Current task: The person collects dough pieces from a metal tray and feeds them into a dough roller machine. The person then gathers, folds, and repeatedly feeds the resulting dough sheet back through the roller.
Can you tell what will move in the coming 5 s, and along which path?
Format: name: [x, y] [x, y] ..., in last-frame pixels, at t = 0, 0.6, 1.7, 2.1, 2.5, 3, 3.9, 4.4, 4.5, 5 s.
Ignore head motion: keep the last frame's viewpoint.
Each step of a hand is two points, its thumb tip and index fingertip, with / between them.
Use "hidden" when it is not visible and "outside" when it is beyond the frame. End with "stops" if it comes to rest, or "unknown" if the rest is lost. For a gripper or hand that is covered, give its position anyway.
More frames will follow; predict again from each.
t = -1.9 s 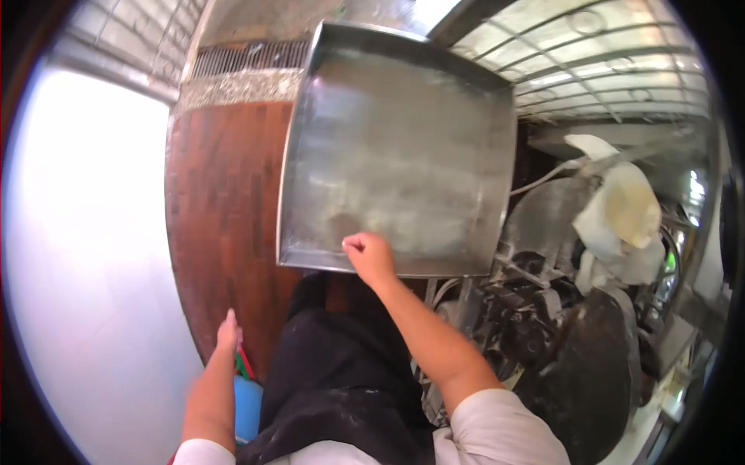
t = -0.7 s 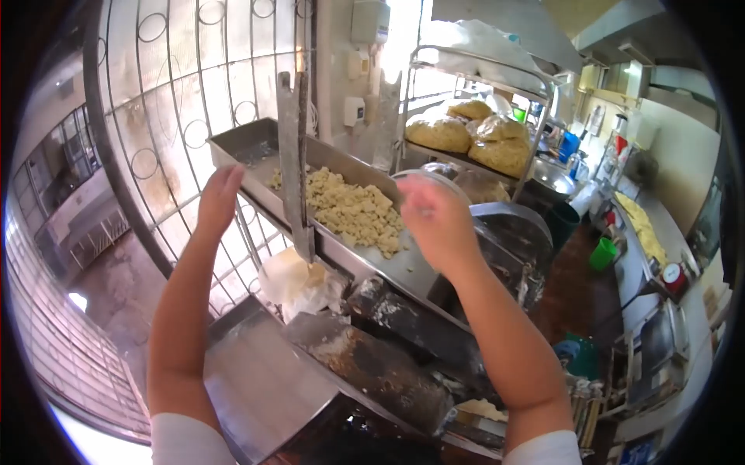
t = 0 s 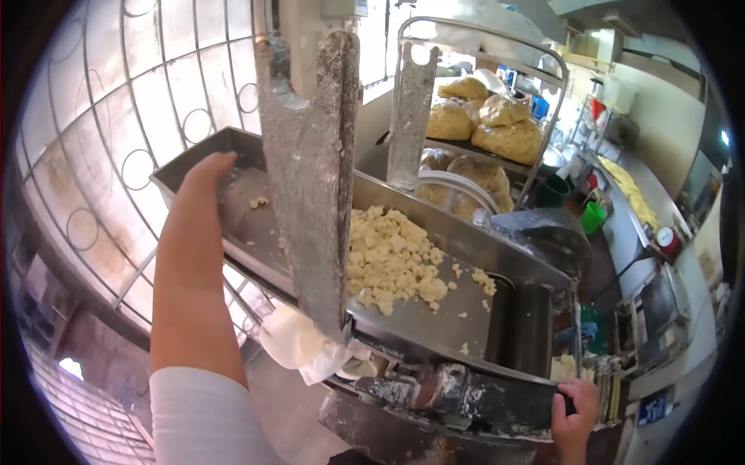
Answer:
pile of crumbled dough pieces: [390, 256] [390, 256] [389, 262] [407, 272] [406, 275] [406, 275] [407, 319] [460, 323] [472, 326] [447, 317]
left hand: [235, 157]/[232, 167] [254, 162]/[241, 171] [363, 199]/[352, 207] [359, 189]/[349, 197] [469, 345]/[459, 173] [376, 211]/[329, 208] [369, 263]/[331, 270] [504, 275]/[475, 287] [526, 283]/[503, 297] [485, 297]/[459, 308]
right hand: [558, 399]/[563, 392] [559, 399]/[565, 392] [562, 402]/[570, 393] [562, 404]/[570, 394] [589, 391]/[589, 382] [600, 362]/[594, 363] [568, 375]/[563, 374] [546, 374]/[538, 374] [535, 366]/[525, 369] [497, 333]/[481, 339]

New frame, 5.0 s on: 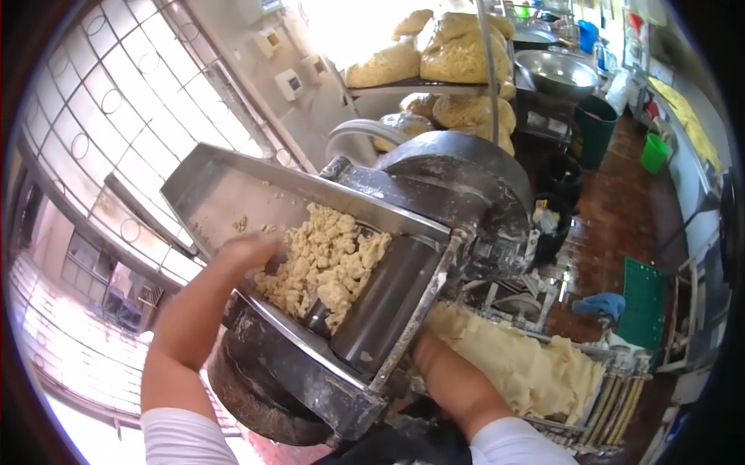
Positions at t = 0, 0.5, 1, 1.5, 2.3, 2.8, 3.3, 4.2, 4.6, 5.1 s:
pile of crumbled dough pieces: [322, 264] [330, 269] [338, 272] [344, 279] [350, 285] [350, 285] hidden hidden hidden hidden
floury metal adjustment knob: hidden hidden hidden hidden hidden hidden hidden [509, 255] [509, 255] [495, 250]
left hand: [297, 245]/[283, 253] [253, 208]/[255, 200] [319, 218]/[316, 218] [351, 229]/[342, 216] [312, 219]/[308, 224] [298, 296]/[290, 293] [251, 284]/[242, 272] outside [396, 453]/[413, 447] [408, 415]/[413, 415]
right hand: [397, 290]/[380, 293] [428, 319]/[421, 317] [488, 351]/[485, 344] [509, 350]/[514, 338] [412, 280]/[382, 281] [443, 288]/[404, 283] [449, 308]/[433, 311] [483, 360]/[483, 357] [528, 333]/[519, 333] [498, 246]/[500, 252]

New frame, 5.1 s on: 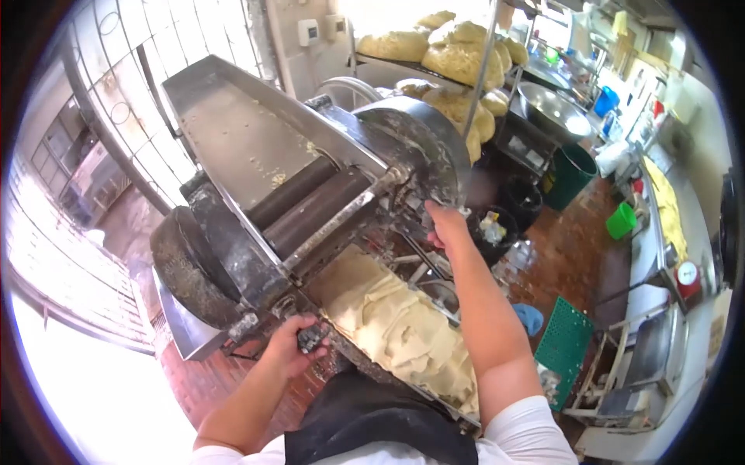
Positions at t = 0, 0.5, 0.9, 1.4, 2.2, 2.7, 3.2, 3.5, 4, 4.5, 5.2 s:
folded dough sheet: hidden hidden hidden hidden [404, 334] [402, 328] [402, 323] [405, 325] [407, 318] [397, 324] [398, 342]
left hand: [308, 319]/[313, 323] [305, 311]/[321, 320] [313, 341]/[311, 329] [300, 346]/[315, 318] [395, 328]/[372, 290] [360, 297]/[355, 288] [372, 297]/[369, 288] [391, 312]/[388, 302] [411, 329]/[413, 324] [339, 325]/[371, 339] [377, 326]/[369, 326]
right hand: [428, 202]/[430, 213] [427, 216]/[440, 209] [440, 210]/[430, 221] [433, 227]/[440, 202] [446, 348]/[449, 344] [459, 357]/[459, 355] [426, 345]/[430, 349] [423, 335]/[424, 334] [410, 320]/[407, 326] [408, 321]/[410, 318] [387, 315]/[408, 324]

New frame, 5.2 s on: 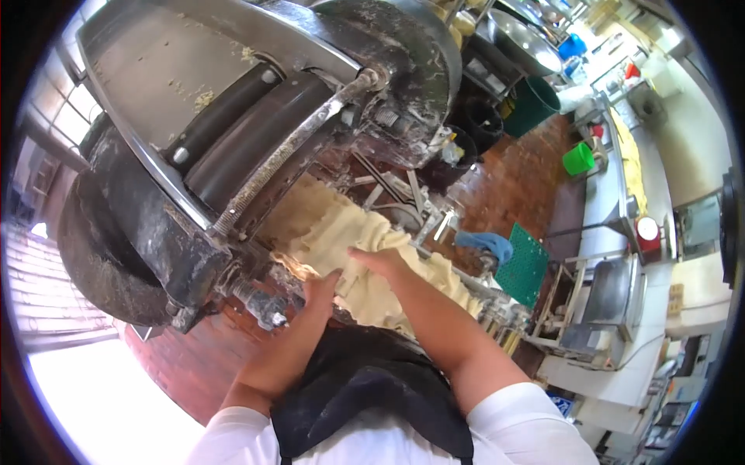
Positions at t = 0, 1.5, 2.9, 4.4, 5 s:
folded dough sheet: [367, 285] [452, 315] [591, 224] [158, 48] [186, 62]
left hand: [342, 269]/[331, 268] [362, 288]/[362, 292] [310, 325]/[316, 323] [161, 2]/[149, 2] [182, 40]/[190, 32]
right hand: [352, 255]/[375, 262] [483, 327]/[485, 315] [668, 260]/[658, 181] [428, 285]/[426, 282] [410, 306]/[412, 302]

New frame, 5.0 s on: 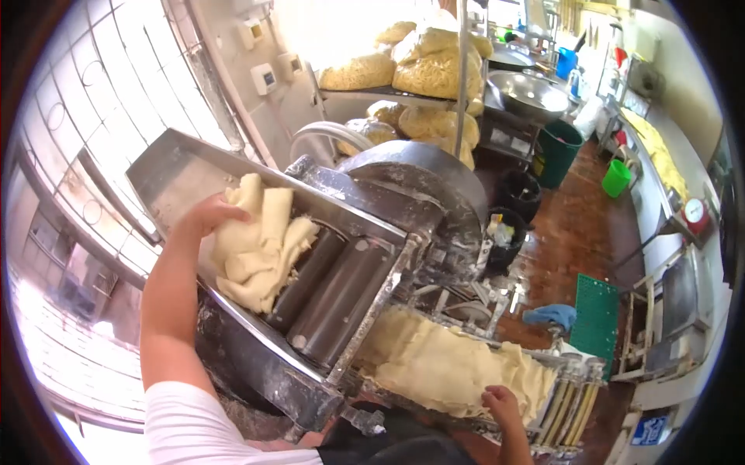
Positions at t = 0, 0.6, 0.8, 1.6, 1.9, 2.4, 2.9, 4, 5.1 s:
folded dough sheet: [261, 244] [290, 259] [293, 261] [305, 266] [387, 335] [423, 344] [450, 354] [552, 389] [552, 389]
stack of ragged dough sheets: [448, 366] [448, 366] [448, 366] [448, 366] [448, 366] [448, 366] [448, 366] [470, 371] [455, 365]
left hand: [248, 219]/[250, 206] [248, 236]/[236, 222] [266, 253]/[260, 246] [273, 277]/[263, 265] outside [375, 350]/[382, 347] [424, 349]/[423, 344] [466, 396]/[469, 374] [398, 368]/[395, 355]
right hand: [485, 395]/[487, 391] [439, 355]/[435, 356] [399, 316]/[377, 327] [365, 302]/[350, 306] [394, 320]/[391, 320] [465, 353]/[462, 345] [508, 360]/[501, 357] [532, 390]/[538, 381] [433, 349]/[435, 357]

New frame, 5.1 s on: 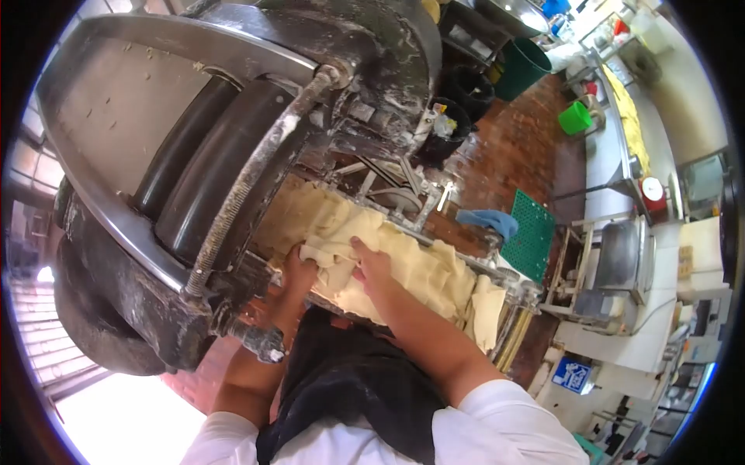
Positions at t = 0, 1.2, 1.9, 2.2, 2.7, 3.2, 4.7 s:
stack of ragged dough sheets: [378, 262] [363, 265] [398, 278] [391, 278] [371, 281] [375, 275] [407, 276]
left hand: [312, 260]/[309, 245] [275, 269]/[298, 258] [318, 279]/[338, 278] [323, 279]/[340, 278] [323, 274]/[346, 269] [329, 278]/[345, 269] [361, 246]/[373, 249]
right hand: [352, 239]/[355, 249] [409, 277]/[406, 272] [464, 307]/[468, 307] [425, 234]/[435, 219] [363, 250]/[374, 240] [352, 239]/[372, 225] [370, 284]/[373, 271]

